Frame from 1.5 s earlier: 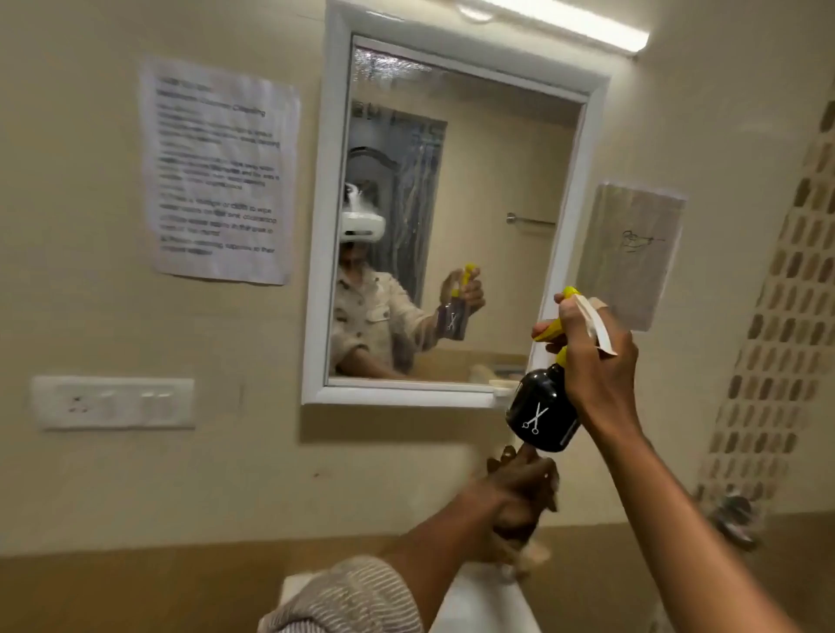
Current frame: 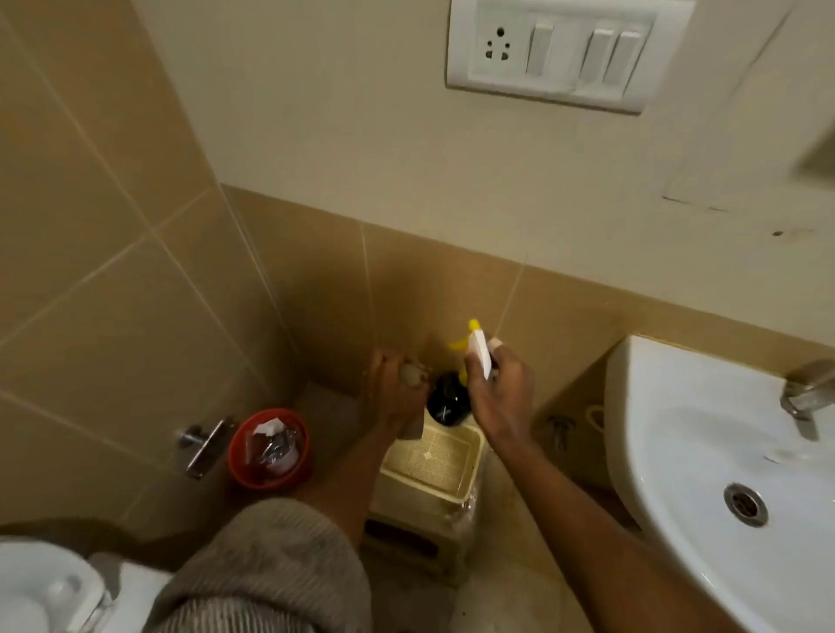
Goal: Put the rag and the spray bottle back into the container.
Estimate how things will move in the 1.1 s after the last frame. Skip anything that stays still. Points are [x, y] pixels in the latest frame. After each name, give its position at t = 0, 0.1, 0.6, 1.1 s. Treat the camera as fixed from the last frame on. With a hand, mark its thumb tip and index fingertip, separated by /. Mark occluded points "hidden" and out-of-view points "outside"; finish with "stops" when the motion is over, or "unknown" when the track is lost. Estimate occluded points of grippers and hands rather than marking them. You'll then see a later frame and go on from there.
black spray bottle with yellow nozzle: [455, 385] [453, 411] [453, 445] [448, 446]
brown rag: [411, 398] [416, 418] [422, 434] [397, 438]
left hand: [427, 390]/[420, 375] [430, 411]/[424, 390] [431, 435]/[427, 422] [433, 458]/[428, 444]
right hand: [472, 354]/[473, 359] [467, 381]/[469, 383] [457, 434]/[462, 429] [450, 427]/[462, 423]

